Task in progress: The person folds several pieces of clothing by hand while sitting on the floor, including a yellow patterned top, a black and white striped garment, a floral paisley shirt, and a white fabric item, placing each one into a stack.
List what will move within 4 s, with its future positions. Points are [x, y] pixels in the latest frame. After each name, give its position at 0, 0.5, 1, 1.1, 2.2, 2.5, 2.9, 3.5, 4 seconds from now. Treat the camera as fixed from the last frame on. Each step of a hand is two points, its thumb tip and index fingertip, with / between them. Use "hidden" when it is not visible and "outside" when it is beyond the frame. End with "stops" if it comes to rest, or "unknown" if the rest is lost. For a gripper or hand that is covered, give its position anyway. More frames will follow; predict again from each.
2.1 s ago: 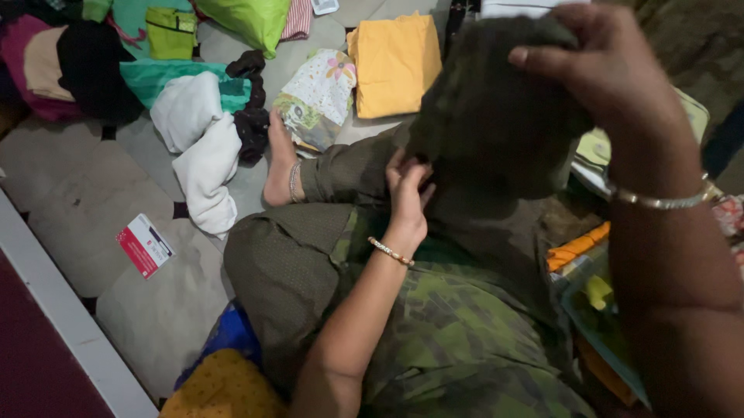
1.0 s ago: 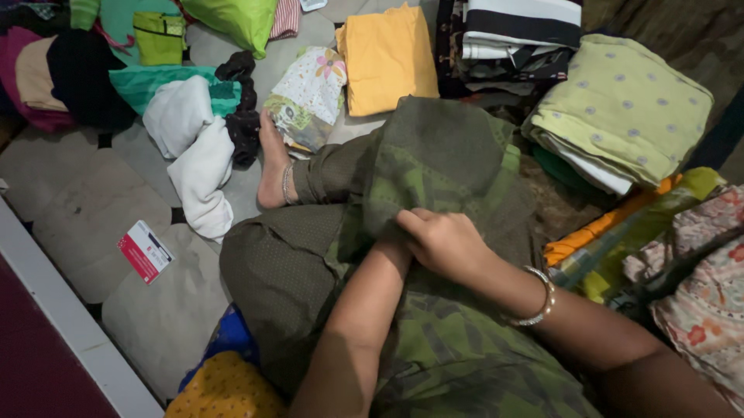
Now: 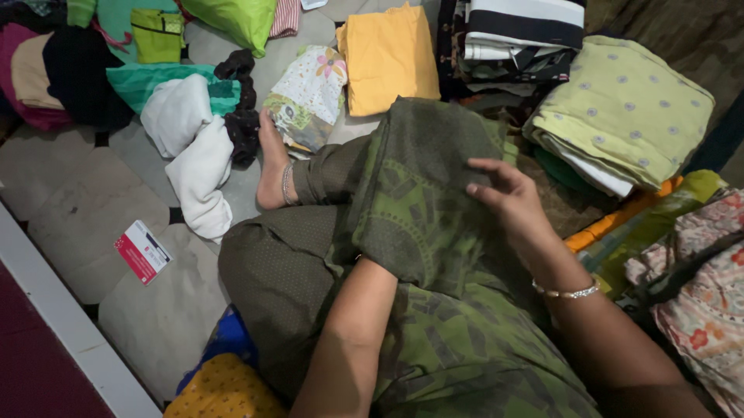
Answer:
olive green patterned cloth: [428, 188] [436, 189] [430, 188] [428, 190] [455, 164] [451, 164] [443, 169] [451, 178] [443, 186]
right hand: [471, 190]/[470, 163] [489, 206]/[498, 173] [432, 254]/[433, 228] [406, 289]/[394, 252] [481, 141]/[475, 136] [482, 137]/[482, 127] [458, 164]/[474, 129] [466, 172]/[468, 167] [462, 178]/[464, 172]

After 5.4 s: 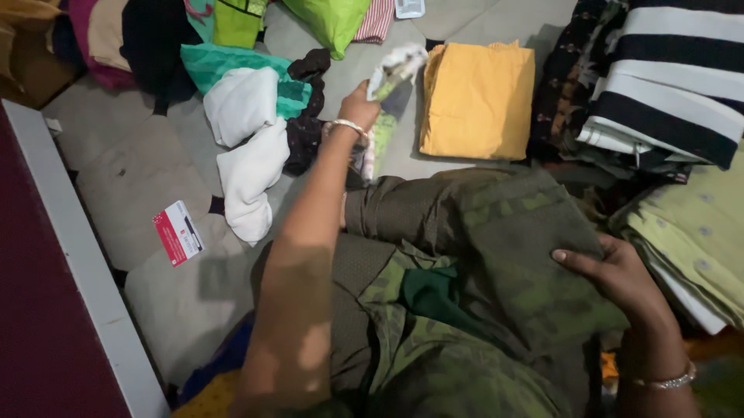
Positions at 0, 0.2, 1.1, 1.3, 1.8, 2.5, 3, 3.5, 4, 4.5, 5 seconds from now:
olive green patterned cloth: [535, 258] [535, 262] [533, 260] [560, 276] outside [614, 248] [583, 244] [571, 242] [536, 289] [462, 313] [379, 244]
floral patchwork print cloth: [389, 102] [400, 107] [419, 158] [441, 166] [585, 216] [519, 247] [518, 267] [513, 303] [478, 392] outside [297, 375]
left hand: [371, 105]/[367, 78] [379, 107]/[384, 94] [379, 155]/[370, 122] [390, 166]/[373, 130] [513, 197]/[528, 201] [505, 217]/[519, 220] [500, 205]/[521, 207] [526, 235]/[511, 197] [486, 271]/[482, 228] [421, 288]/[404, 235] [374, 239]/[345, 196]
right hand: [561, 257]/[562, 254] [559, 256]/[560, 250] [526, 262]/[541, 234] [570, 265]/[564, 245] outside [611, 232]/[615, 202] [586, 256]/[637, 204] [574, 253]/[614, 218] [557, 289]/[565, 233] [493, 306]/[493, 239] [412, 246]/[416, 196]

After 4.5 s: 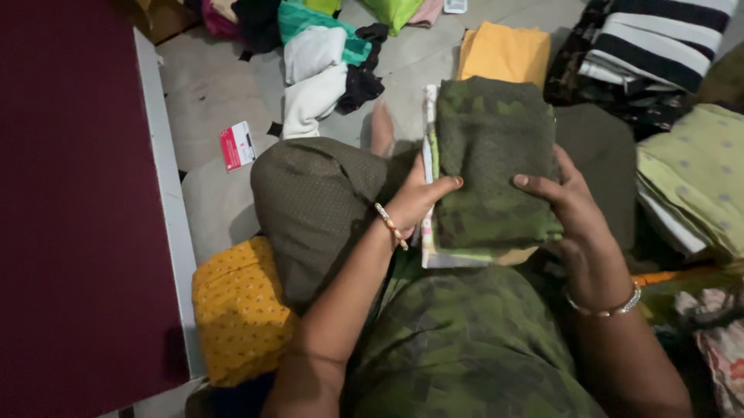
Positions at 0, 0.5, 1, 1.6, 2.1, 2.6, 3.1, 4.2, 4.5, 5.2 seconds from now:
olive green patterned cloth: [496, 163] [442, 135] [414, 116] [417, 109] [414, 92] stops
floral patchwork print cloth: [432, 221] [396, 195] [393, 182] [403, 166] [374, 97] stops
white garment with gathered waistband: [312, 102] [312, 102] [312, 102] [312, 102] [312, 102] [291, 124] [303, 95] [448, 90] [489, 116] [550, 176]
left hand: [456, 181]/[447, 143] [419, 149]/[398, 118] [404, 131]/[380, 108] [399, 126]/[375, 116] [369, 76]/[339, 71] [300, 63]/[281, 63] [278, 67]/[267, 61] [373, 87]/[394, 90] [426, 123]/[431, 104] [489, 152]/[502, 149]
right hand: [520, 182]/[527, 140] [454, 148]/[462, 113] [418, 124]/[420, 99] [420, 114]/[425, 98] [361, 111]/[367, 94] [307, 103]/[303, 89] [318, 102]/[313, 83] [460, 68]/[436, 59] [527, 101]/[500, 86] [592, 196]/[556, 177]

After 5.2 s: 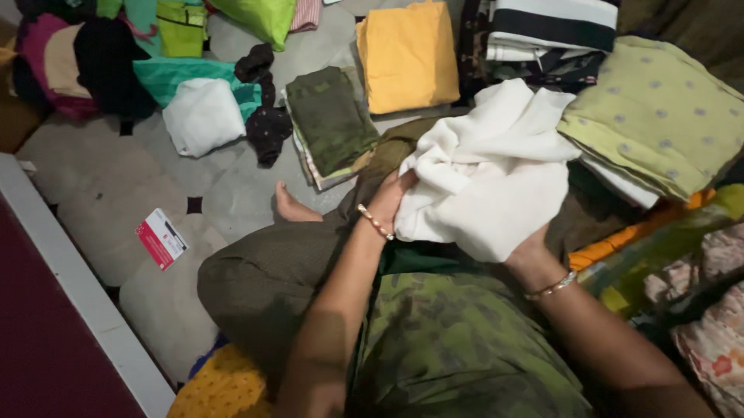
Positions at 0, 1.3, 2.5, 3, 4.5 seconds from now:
white garment with gathered waistband: [488, 172] [468, 174] [489, 189] [474, 194] [485, 189]
left hand: [420, 170]/[432, 159] [365, 175]/[387, 170] [390, 239]/[378, 203] [401, 252]/[402, 229] [398, 272]/[433, 240]
right hand: [534, 185]/[494, 172] [561, 144]/[574, 134] [575, 225]/[577, 209] [509, 187]/[507, 175] [584, 236]/[550, 213]

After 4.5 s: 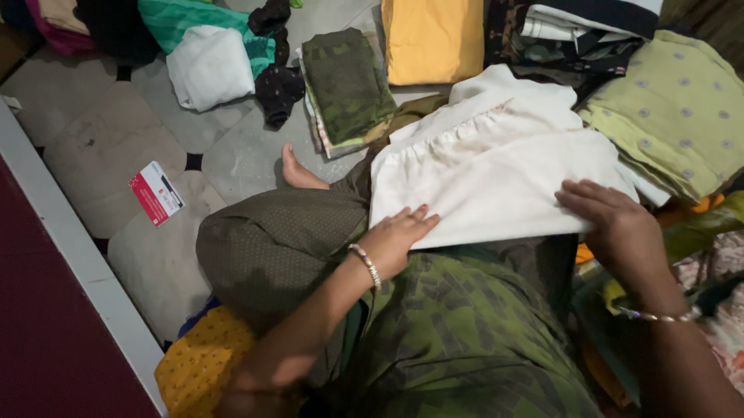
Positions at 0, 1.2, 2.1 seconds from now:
white garment with gathered waistband: [494, 166] [483, 177] [485, 167]
left hand: [399, 247]/[436, 216] [371, 176]/[396, 162] [390, 160]/[411, 137]
right hand: [592, 218]/[560, 193] [609, 167]/[592, 139] [560, 133]/[541, 90]

